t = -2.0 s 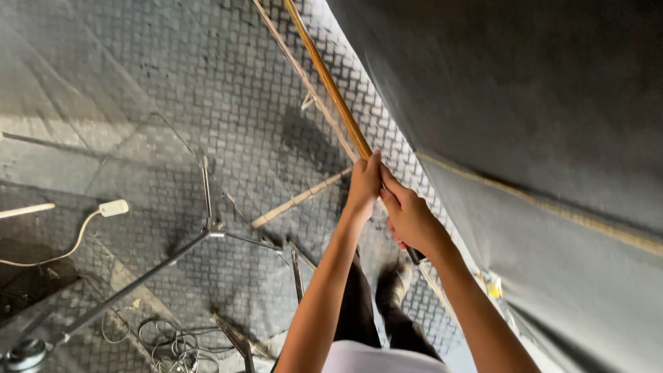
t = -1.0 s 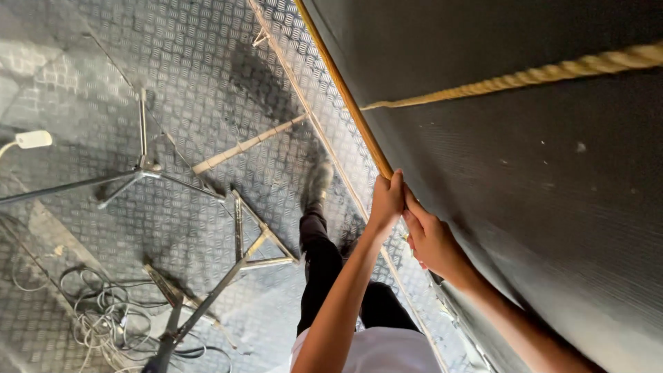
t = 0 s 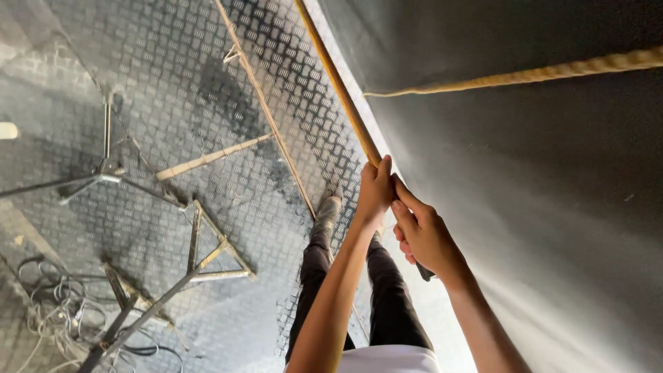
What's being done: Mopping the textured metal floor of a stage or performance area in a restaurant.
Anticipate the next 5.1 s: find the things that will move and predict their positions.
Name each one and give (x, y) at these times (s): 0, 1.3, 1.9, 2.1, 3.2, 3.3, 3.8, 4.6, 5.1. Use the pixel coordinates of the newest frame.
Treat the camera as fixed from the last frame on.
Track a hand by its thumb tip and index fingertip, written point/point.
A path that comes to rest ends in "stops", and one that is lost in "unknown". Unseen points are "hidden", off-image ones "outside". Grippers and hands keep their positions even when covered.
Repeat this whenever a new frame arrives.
string mop with yellow handle and green head: (343, 93) (368, 72) (327, 121) (303, 148) (246, 292) (222, 271) (158, 151) outside outside
left hand: (388, 156)/(393, 175) (383, 119)/(383, 136) (347, 181)/(352, 190) (324, 210)/(328, 217) (295, 336)/(301, 346) (277, 313)/(282, 323) (221, 204)/(229, 216) outside outside
right hand: (394, 204)/(388, 175) (394, 156)/(392, 123) (347, 224)/(349, 198) (327, 260)/(331, 228) outside outside/(264, 352) (201, 261)/(203, 225) outside outside

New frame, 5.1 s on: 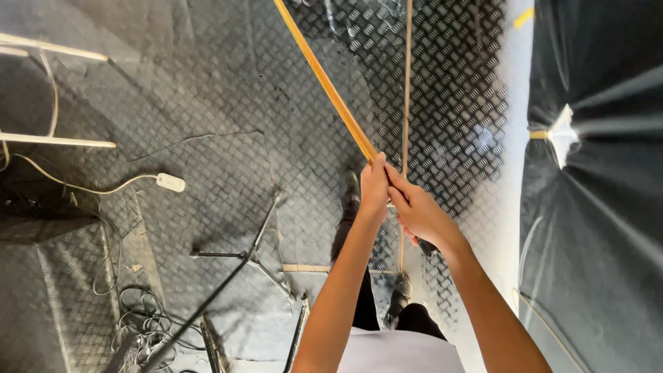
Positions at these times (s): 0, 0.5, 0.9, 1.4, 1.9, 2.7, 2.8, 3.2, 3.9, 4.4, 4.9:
string mop with yellow handle and green head: (329, 91) outside (284, 15) (381, 146) (362, 128) outside outside outside outside (265, 33) outside
left hand: (381, 159)/(390, 170) (327, 65)/(341, 83) (339, 92)/(347, 107) (442, 225)/(444, 232) (412, 200)/(420, 213) outside outside outside (462, 77)/(465, 93) (351, 96)/(364, 110) (252, 6)/(273, 19)
right hand: (393, 194)/(386, 167) (330, 77)/(325, 57) (342, 111)/(339, 91) (451, 300)/(447, 249) (425, 255)/(420, 220) outside outside outside (475, 98)/(468, 68) (366, 113)/(352, 89) outside

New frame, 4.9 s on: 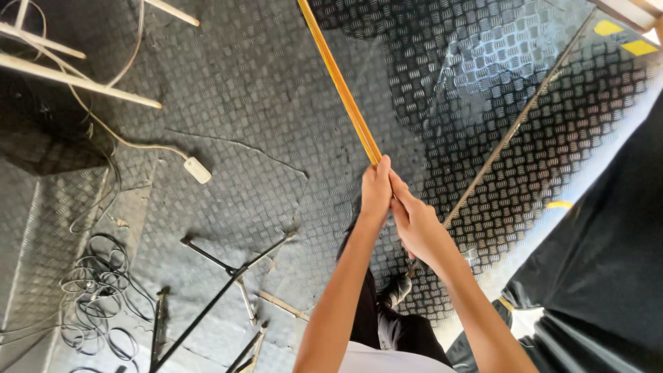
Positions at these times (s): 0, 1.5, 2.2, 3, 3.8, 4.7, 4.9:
string mop with yellow handle and green head: (344, 95) (489, 158) outside (562, 76) outside (520, 224) (498, 230)
left hand: (385, 158)/(396, 180) (514, 244)/(512, 262) (509, 66)/(514, 90) (576, 170)/(576, 191) (542, 54)/(545, 74) (547, 254)/(554, 268) (532, 256)/(540, 271)
right hand: (394, 201)/(388, 168) (547, 311)/(545, 270) (566, 82)/(552, 51) (662, 229)/(640, 192) (624, 57)/(601, 28) (611, 357)/(582, 309) (595, 363)/(569, 313)

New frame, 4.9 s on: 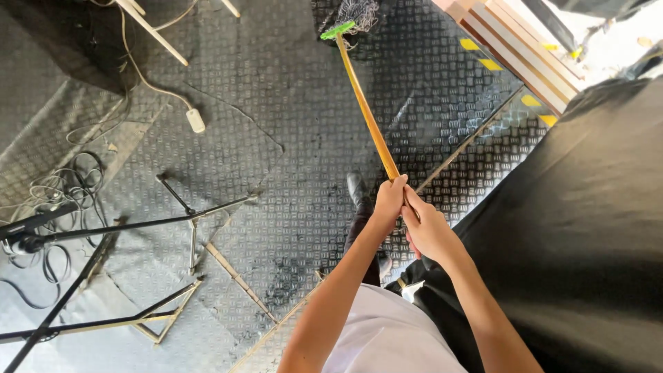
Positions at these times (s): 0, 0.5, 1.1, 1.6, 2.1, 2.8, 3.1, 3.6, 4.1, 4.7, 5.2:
string mop with yellow handle and green head: (373, 128) (343, 34) outside outside outside outside outside outside outside outside outside
left hand: (404, 176)/(408, 190) (381, 80)/(388, 93) outside outside outside outside outside outside outside outside outside
right hand: (403, 206)/(401, 184) (375, 85)/(374, 72) outside outside outside outside outside outside outside outside outside

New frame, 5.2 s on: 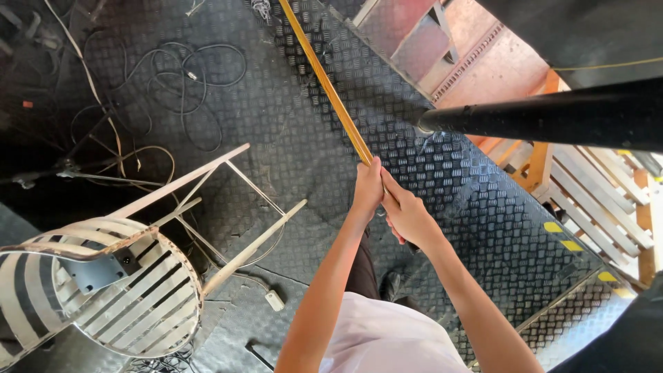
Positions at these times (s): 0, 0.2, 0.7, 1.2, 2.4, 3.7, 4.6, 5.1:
string mop with yellow handle and green head: (340, 108) (353, 131) (410, 264) (427, 320) (405, 308) (406, 275) (290, 75) outside
left hand: (375, 156)/(379, 167) (390, 184)/(389, 193) (436, 298)/(435, 306) (445, 357)/(441, 358) (418, 346)/(416, 353) (415, 315)/(414, 319) (339, 129)/(349, 137) outside
right hand: (385, 194)/(380, 166) (403, 228)/(398, 201) (446, 366)/(444, 336) outside outside outside/(420, 344) (339, 154)/(334, 125) outside

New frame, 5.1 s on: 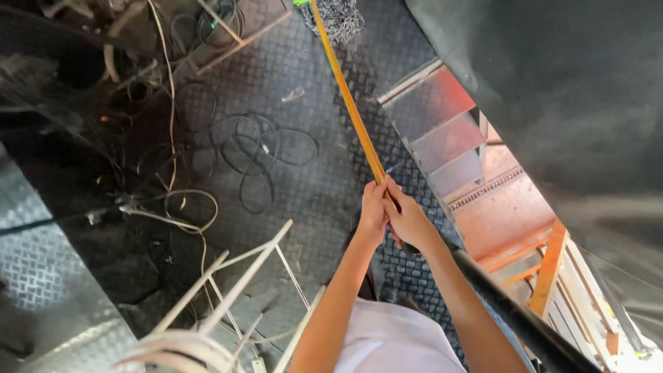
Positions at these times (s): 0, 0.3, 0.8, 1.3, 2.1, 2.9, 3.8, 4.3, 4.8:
string mop with yellow handle and green head: (354, 116) (344, 77) outside (334, 4) (357, 40) outside (388, 111) (406, 115) outside
left hand: (386, 176)/(390, 182) (371, 143)/(374, 142) (362, 60)/(365, 66) (370, 80)/(367, 92) (377, 112)/(376, 121) (337, 27)/(339, 37) (393, 189)/(392, 197) (411, 186)/(409, 195) (399, 29)/(399, 43)
right hand: (386, 200)/(384, 180) (375, 156)/(376, 132) (365, 55)/(365, 39) (369, 88)/(370, 68) (376, 127)/(377, 104) (344, 16)/(350, 4) (397, 215)/(402, 195) (414, 210)/(419, 187) (411, 19)/(410, 5)

